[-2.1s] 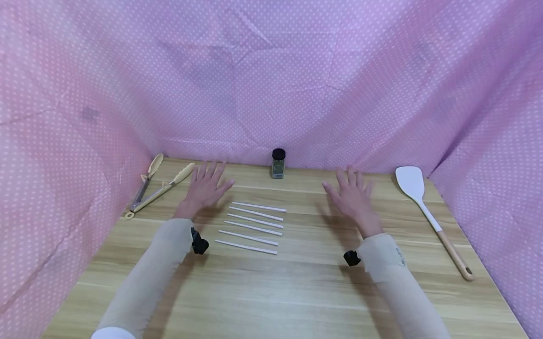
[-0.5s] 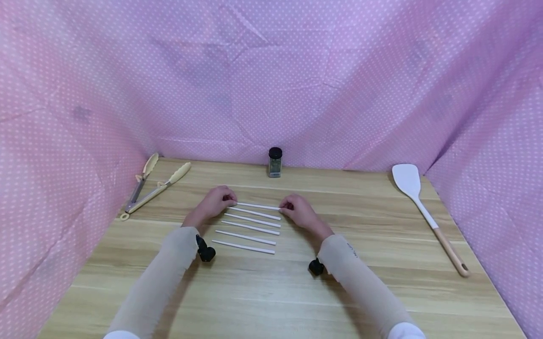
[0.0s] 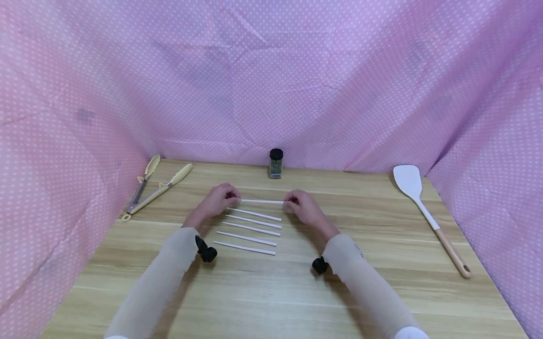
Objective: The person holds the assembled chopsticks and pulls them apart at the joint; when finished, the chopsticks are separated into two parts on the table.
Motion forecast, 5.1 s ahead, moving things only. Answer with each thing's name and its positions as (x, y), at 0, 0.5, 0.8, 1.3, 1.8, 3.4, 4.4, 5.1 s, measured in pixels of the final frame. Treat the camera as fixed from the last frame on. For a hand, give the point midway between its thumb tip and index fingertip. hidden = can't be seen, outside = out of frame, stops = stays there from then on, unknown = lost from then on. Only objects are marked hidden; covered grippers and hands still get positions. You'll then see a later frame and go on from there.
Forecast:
white chopstick tip half: (249, 201) (256, 199) (258, 198) (259, 199) (259, 197) (191, 185) (275, 187) (293, 190)
white chopstick handle half: (275, 202) (282, 199) (283, 199) (284, 200) (285, 199) (358, 192) (337, 192) (324, 191)
left hand: (237, 201) (254, 201) (259, 201) (263, 201) (263, 200) (193, 186) (277, 188) (294, 191)
right hand: (282, 204) (283, 200) (277, 200) (273, 201) (276, 200) (358, 195) (337, 194) (321, 192)

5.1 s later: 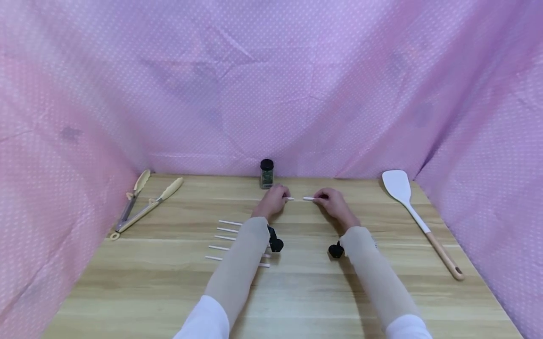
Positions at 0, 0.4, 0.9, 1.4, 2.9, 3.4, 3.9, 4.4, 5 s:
white chopstick tip half: (232, 222) (232, 222) (232, 222) (232, 222) (232, 222) (232, 222) (232, 226) (239, 214) (248, 214)
white chopstick handle half: (261, 228) (261, 228) (261, 228) (261, 228) (261, 228) (261, 228) (261, 228) (269, 212) (277, 212)
left hand: (286, 200) (290, 199) (292, 200) (293, 200) (238, 214) (225, 224) (224, 224) (237, 214) (252, 214)
right hand: (313, 200) (315, 199) (314, 199) (317, 200) (276, 219) (267, 233) (269, 232) (277, 215) (272, 215)

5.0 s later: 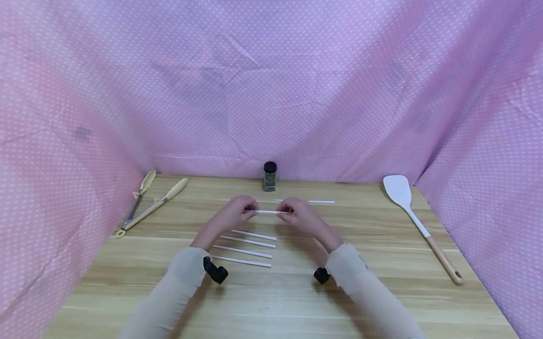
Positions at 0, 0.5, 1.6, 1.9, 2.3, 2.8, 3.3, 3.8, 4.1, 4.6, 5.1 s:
white chopstick tip half: (254, 211) (255, 211) (254, 209) (255, 209) (255, 208) (256, 206) (257, 205) (192, 198) (219, 202) (273, 205) (288, 209)
white chopstick handle half: (280, 213) (281, 213) (280, 212) (281, 211) (281, 210) (283, 208) (286, 206) (323, 201) (343, 199) (329, 209) (324, 210)
left hand: (256, 214) (259, 214) (257, 212) (257, 212) (257, 210) (258, 208) (259, 207) (193, 201) (220, 205) (272, 208) (288, 210)

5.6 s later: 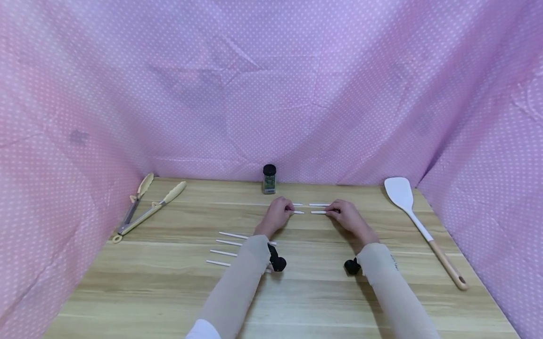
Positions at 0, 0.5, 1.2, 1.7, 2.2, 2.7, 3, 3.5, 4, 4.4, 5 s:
white chopstick tip half: (233, 234) (233, 234) (233, 234) (233, 234) (233, 234) (233, 234) (233, 234) (235, 235) (243, 226) (251, 225) (253, 225)
white chopstick handle half: (262, 241) (262, 241) (262, 241) (262, 241) (262, 241) (262, 241) (262, 241) (263, 240) (271, 228) (279, 226) (280, 226)
left hand: (292, 214) (292, 214) (292, 214) (286, 212) (253, 220) (220, 232) (224, 235) (226, 236) (239, 229) (254, 227) (260, 228)
right hand: (325, 214) (325, 214) (324, 213) (318, 212) (291, 225) (272, 240) (268, 244) (269, 244) (275, 231) (276, 227) (269, 229)

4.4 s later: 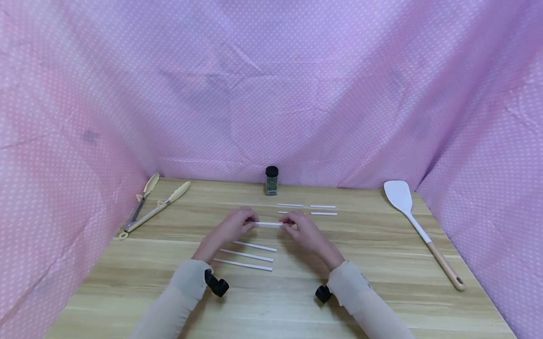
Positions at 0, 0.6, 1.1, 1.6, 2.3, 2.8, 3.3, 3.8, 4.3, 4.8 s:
white chopstick tip half: (254, 223) (256, 223) (256, 221) (196, 209) (265, 215) (288, 221) stops
white chopstick handle half: (281, 224) (282, 224) (282, 224) (306, 220) (336, 217) (327, 221) stops
left hand: (256, 226) (262, 226) (262, 224) (201, 212) (267, 217) (289, 224) (292, 224) stops

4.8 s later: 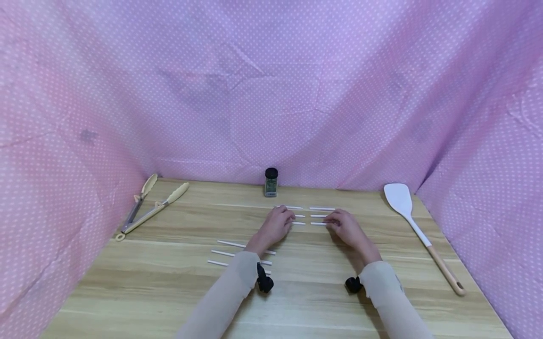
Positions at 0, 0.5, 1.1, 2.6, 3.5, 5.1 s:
white chopstick tip half: (232, 243) (232, 243) (232, 243) (256, 235) (263, 230) (193, 212)
white chopstick handle half: (268, 251) (268, 251) (268, 251) (283, 238) (289, 234) hidden
left hand: (292, 223) (262, 231) (225, 244) (262, 238) (268, 233) (196, 213)
right hand: (324, 225) (301, 233) (268, 253) (274, 239) (280, 235) unknown

